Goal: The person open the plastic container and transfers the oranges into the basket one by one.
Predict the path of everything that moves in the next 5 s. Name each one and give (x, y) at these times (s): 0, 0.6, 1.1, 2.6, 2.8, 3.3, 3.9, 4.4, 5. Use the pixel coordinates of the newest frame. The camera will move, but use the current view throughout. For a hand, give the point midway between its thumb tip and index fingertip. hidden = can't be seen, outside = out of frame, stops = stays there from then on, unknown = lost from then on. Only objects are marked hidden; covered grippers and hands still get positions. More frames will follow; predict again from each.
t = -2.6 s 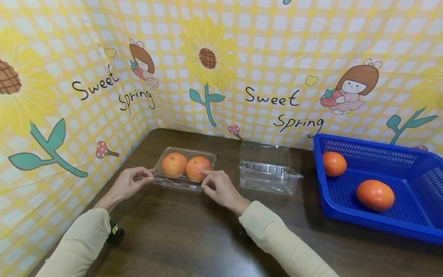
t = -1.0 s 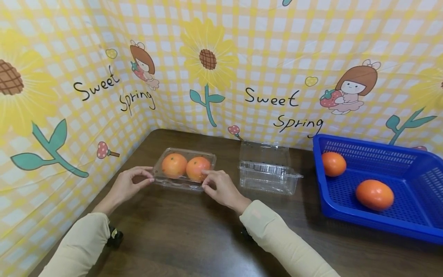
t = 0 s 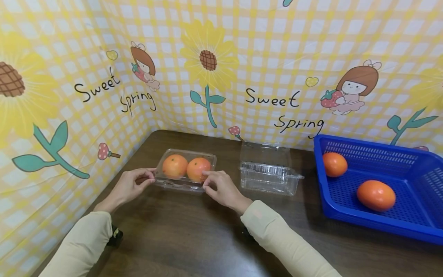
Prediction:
clear plastic clamshell container: (186, 170) (185, 170) (186, 170) (183, 170) (183, 170) (184, 167) (185, 165) (185, 163) (186, 161)
left hand: (148, 180) (149, 179) (148, 178) (145, 157) (146, 152) (149, 140) (152, 130) (155, 123) (157, 123)
right hand: (198, 186) (198, 186) (198, 186) (198, 169) (198, 163) (200, 151) (201, 141) (203, 134) (207, 131)

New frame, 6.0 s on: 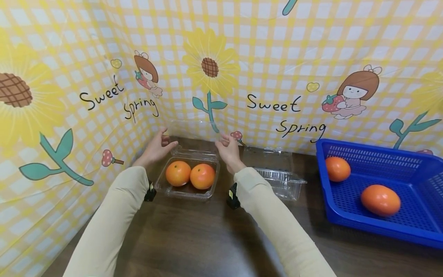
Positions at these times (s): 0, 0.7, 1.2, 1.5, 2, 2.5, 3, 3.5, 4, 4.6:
left hand: (164, 134) (167, 142) (170, 147) (169, 148) (165, 149) (160, 155) (159, 163) (159, 168) (160, 171) (160, 172)
right hand: (212, 138) (212, 144) (212, 147) (212, 147) (211, 147) (203, 154) (202, 162) (203, 166) (202, 172) (198, 165)

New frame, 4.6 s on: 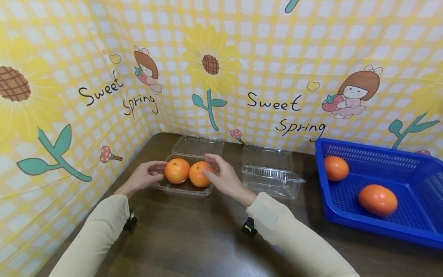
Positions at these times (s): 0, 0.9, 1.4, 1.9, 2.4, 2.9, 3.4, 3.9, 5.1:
right hand: (197, 162) (190, 163) (189, 167) (189, 170) (189, 171) (188, 171) (188, 173) (188, 173) (187, 166)

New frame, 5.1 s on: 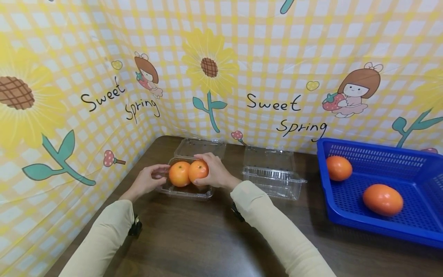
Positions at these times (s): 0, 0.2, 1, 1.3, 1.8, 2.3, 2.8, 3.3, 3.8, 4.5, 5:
orange: (200, 172) (200, 173) (201, 175) (203, 175) (215, 165) (247, 151) (282, 145) (313, 142) (335, 143) (352, 147) (355, 148)
right hand: (188, 169) (187, 169) (187, 174) (189, 172) (203, 160) (233, 147) (270, 140) (302, 137) (323, 136) (342, 139) (346, 139)

